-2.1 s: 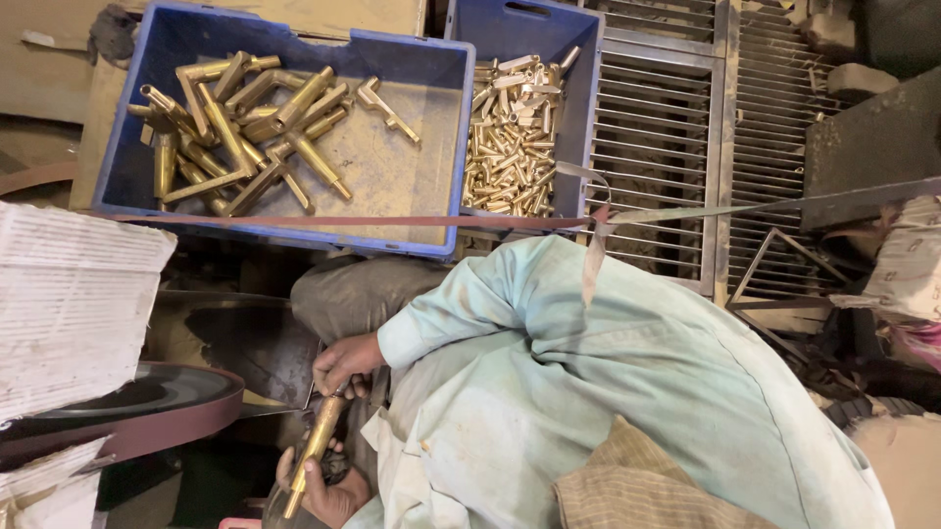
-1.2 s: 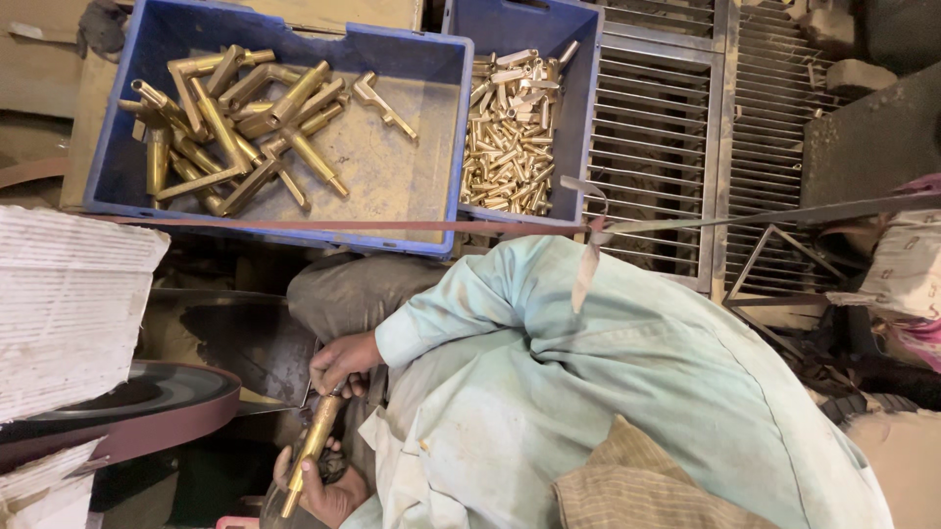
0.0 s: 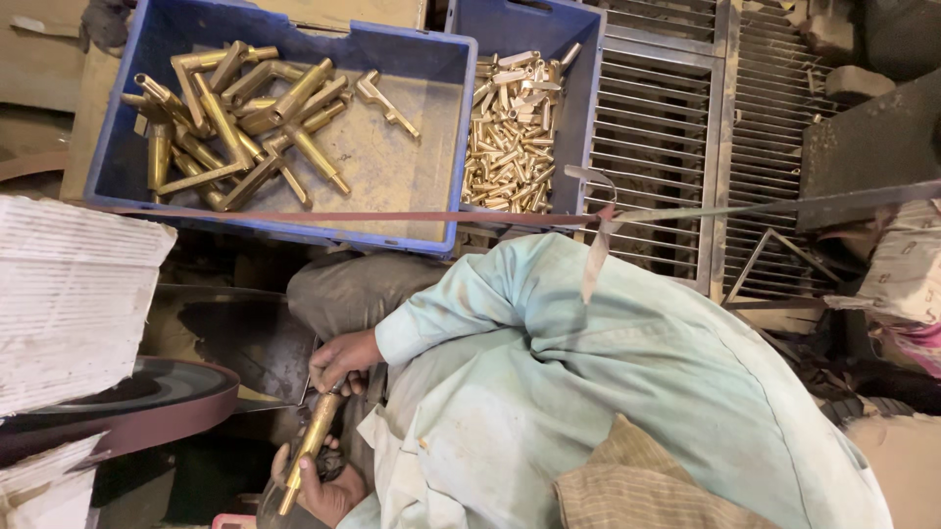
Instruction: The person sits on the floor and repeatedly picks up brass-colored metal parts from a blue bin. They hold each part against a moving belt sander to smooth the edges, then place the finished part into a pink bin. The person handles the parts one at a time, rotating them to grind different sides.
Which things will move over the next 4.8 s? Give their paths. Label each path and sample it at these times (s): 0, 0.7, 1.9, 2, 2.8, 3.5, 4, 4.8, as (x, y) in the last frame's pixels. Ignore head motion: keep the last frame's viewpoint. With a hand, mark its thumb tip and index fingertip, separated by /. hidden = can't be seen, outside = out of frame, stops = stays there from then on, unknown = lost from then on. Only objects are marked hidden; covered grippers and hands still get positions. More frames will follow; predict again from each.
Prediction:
L-shaped brass part: (312, 445) (314, 444) (313, 444) (313, 443) (317, 436) (314, 516) outside outside
short steel tube: (335, 386) (337, 386) (337, 385) (337, 384) hidden hidden (317, 455) (273, 470)
small dark gray rag: (329, 463) (331, 462) (330, 462) (329, 461) (332, 454) (318, 520) outside outside
left hand: (305, 454)/(286, 443) (302, 457)/(284, 445) (303, 453)/(283, 442) (303, 453)/(283, 442) (306, 448)/(287, 436) outside/(288, 526) outside outside
right hand: (322, 390)/(324, 392) (324, 389)/(327, 391) (325, 387)/(327, 388) (325, 386)/(327, 388) (330, 380)/(331, 380) (323, 445)/(318, 445) (323, 471)/(307, 459) (281, 482)/(275, 471)

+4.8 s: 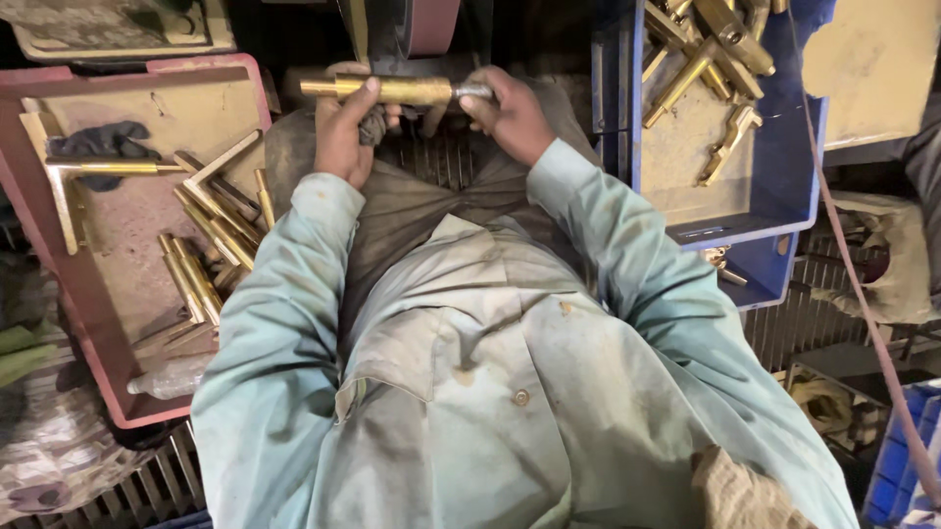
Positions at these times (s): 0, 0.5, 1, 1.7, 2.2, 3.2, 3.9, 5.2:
L-shaped brass part: (385, 90) (383, 92) (380, 94) (377, 105) (378, 86) (379, 89) (377, 71) (383, 84)
short steel tube: (472, 91) (459, 84) (456, 84) (450, 90) (454, 74) (454, 76) (455, 62) (459, 70)
left hand: (372, 83)/(367, 72) (370, 84)/(368, 80) (366, 82)/(363, 85) (359, 88)/(353, 92) (366, 88)/(356, 75) (369, 82)/(358, 85) (368, 69)/(355, 57) (371, 74)/(366, 75)
right hand: (463, 103)/(465, 94) (449, 91)/(453, 79) (445, 88)/(446, 82) (437, 88)/(439, 81) (447, 86)/(451, 71) (441, 76)/(443, 69) (445, 63)/(446, 59) (446, 67)/(446, 65)

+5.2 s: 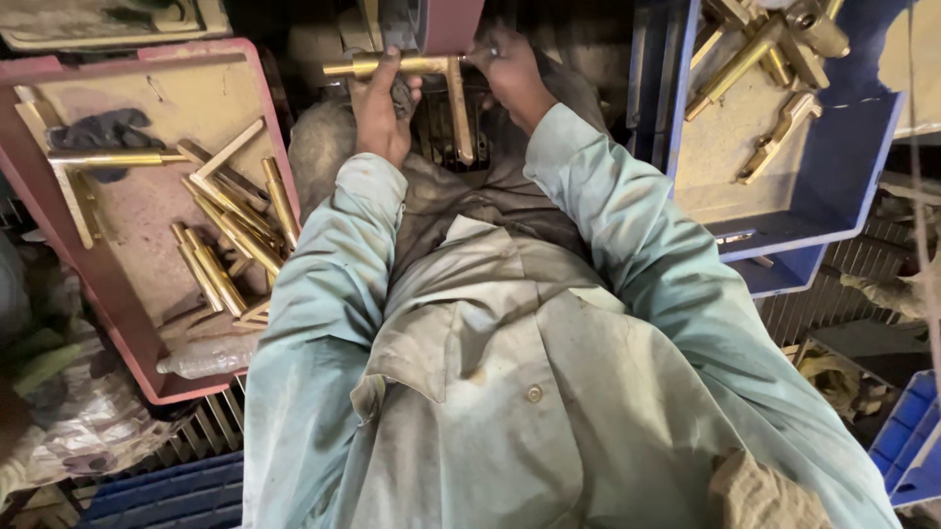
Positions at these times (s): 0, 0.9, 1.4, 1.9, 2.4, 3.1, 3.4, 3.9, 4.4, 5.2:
L-shaped brass part: (404, 66) (420, 39) (421, 41) (419, 33) (418, 38) (412, 47) (414, 48) (425, 5) (446, 87) (497, 64)
short steel tube: (484, 54) (506, 36) (505, 33) (508, 27) (503, 28) (514, 19) (519, 14) (529, 5) (546, 63) (575, 166)
small dark gray rag: (400, 97) (402, 81) (409, 81) (404, 76) (405, 79) (409, 86) (412, 87) (404, 54) hidden hidden
left hand: (393, 55)/(387, 56) (401, 36)/(390, 17) (403, 32)/(404, 30) (403, 36)/(392, 17) (402, 35)/(393, 23) (400, 28)/(399, 33) (402, 31)/(399, 36) (407, 3)/(418, 1) (437, 80)/(429, 43) (500, 82)/outside
right hand: (471, 52)/(470, 49) (494, 45)/(501, 27) (496, 23)/(498, 30) (497, 29)/(501, 21) (498, 32)/(501, 22) (493, 14)/(489, 23) (496, 19)/(491, 27) (530, 9)/outside (546, 164)/(517, 168) (554, 169)/(555, 141)

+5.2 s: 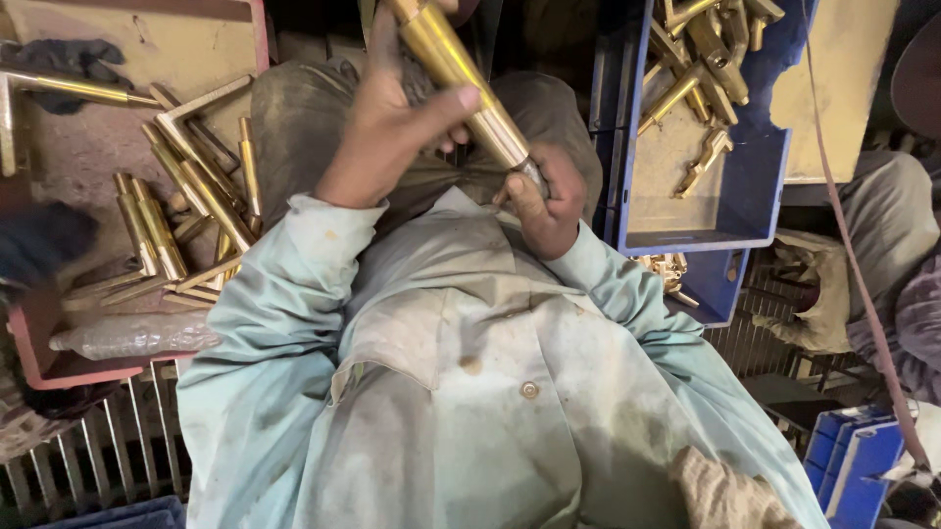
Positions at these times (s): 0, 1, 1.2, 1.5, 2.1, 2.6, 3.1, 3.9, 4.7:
L-shaped brass part: (462, 82) (395, 49) (392, 60) (381, 72) (376, 73) (302, 106) (420, 60) (485, 96) (460, 81)
short steel tube: (532, 178) (474, 51) (470, 57) (452, 61) (450, 69) (363, 88) (489, 148) (546, 159) (537, 135)
small dark gray rag: hidden (375, 88) (376, 98) (367, 106) (356, 110) (292, 145) (383, 64) (452, 122) (441, 106)
left hand: (469, 94)/(429, 3) (368, 41)/(366, 39) (368, 51)/(364, 50) (353, 57)/(347, 67) (344, 65)/(340, 56) (263, 96)/(270, 103) outside (482, 31)/(485, 40) (442, 29)/(445, 36)
right hand: (514, 180)/(512, 156) (464, 59)/(467, 50) (460, 57)/(463, 52) (443, 56)/(446, 62) (441, 72)/(443, 62) (360, 71)/(371, 87) (503, 154)/(483, 153) (535, 168)/(513, 140) (514, 150)/(506, 118)

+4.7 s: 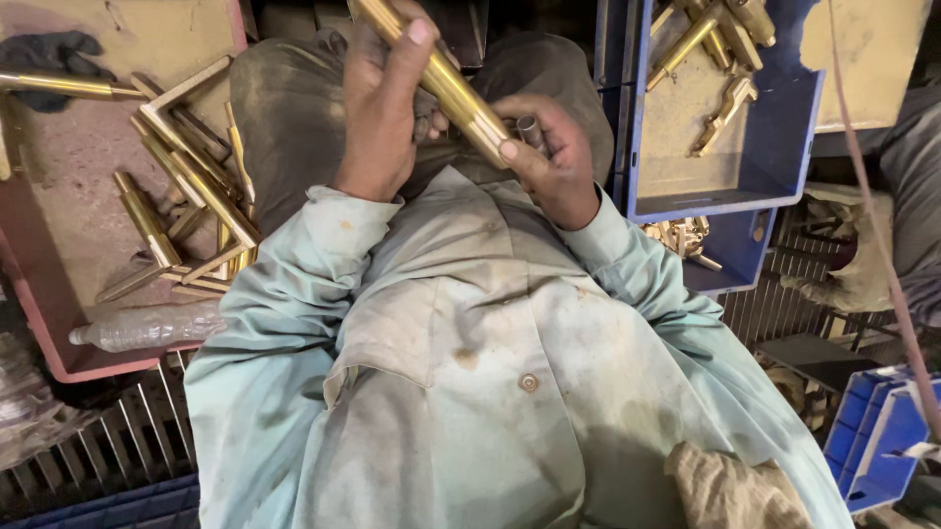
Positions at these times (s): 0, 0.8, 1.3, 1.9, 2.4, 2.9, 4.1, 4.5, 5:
L-shaped brass part: (444, 82) (418, 36) (393, 39) (385, 47) (371, 56) (419, 35) (491, 64) (487, 81) (194, 114)
short steel tube: (531, 135) (498, 64) (464, 60) (458, 71) (440, 68) (506, 89) hidden hidden (483, 134)
small dark gray rag: (423, 112) (390, 84) (372, 87) (368, 87) (359, 95) (380, 58) (476, 88) (483, 122) hidden
left hand: (417, 30)/(424, 35) (376, 26)/(383, 18) (363, 37)/(364, 32) (351, 45)/(357, 45) (342, 43)/(344, 52) (351, 2)/(385, 10) (540, 109)/(518, 3) (473, 46)/(487, 22) (155, 71)/(144, 64)
right hand: (506, 153)/(498, 117) (465, 72)/(474, 33) (438, 66)/(440, 44) (431, 80)/(433, 52) (424, 74)/(423, 84) (456, 105)/(478, 60) (565, 136)/(586, 132) (526, 144)/(558, 120) (458, 140)/(464, 120)

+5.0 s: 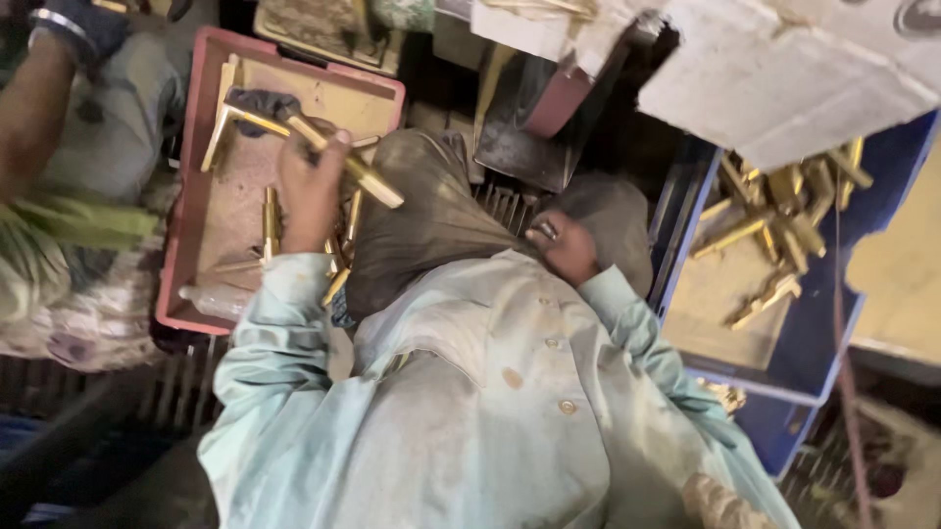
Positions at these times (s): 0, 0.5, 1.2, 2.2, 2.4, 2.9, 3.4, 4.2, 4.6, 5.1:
L-shaped brass part: (353, 166) (304, 180) hidden hidden hidden hidden hidden hidden hidden hidden
L-shaped brass part: (798, 223) (798, 223) (798, 223) (798, 223) (798, 223) (817, 253) (810, 262) (794, 225) (717, 303) (641, 306)
short steel tube: (547, 231) (539, 219) (563, 206) (759, 229) (768, 226) (787, 228) (769, 244) (758, 285) (721, 372) (683, 368)
small dark gray rag: hidden hidden (383, 193) (425, 199) (429, 201) (424, 201) (425, 187) (461, 192) (576, 267) (593, 281)
left hand: (343, 136)/(337, 130) (297, 187)/(274, 176) (368, 184)/(382, 172) (420, 173)/(430, 166) (426, 176)/(435, 169) (421, 178)/(429, 172) (416, 162)/(429, 161) (466, 174)/(471, 161) (584, 263)/(588, 238) (610, 278)/(612, 250)
right hand: (526, 230)/(535, 217) (523, 224)/(530, 213) (555, 215)/(556, 195) (748, 225)/(746, 227) (763, 215)/(761, 218) (815, 217)/(809, 213) (782, 225)/(777, 226) (744, 284)/(754, 275) (717, 372)/(713, 362) (672, 379)/(659, 374)

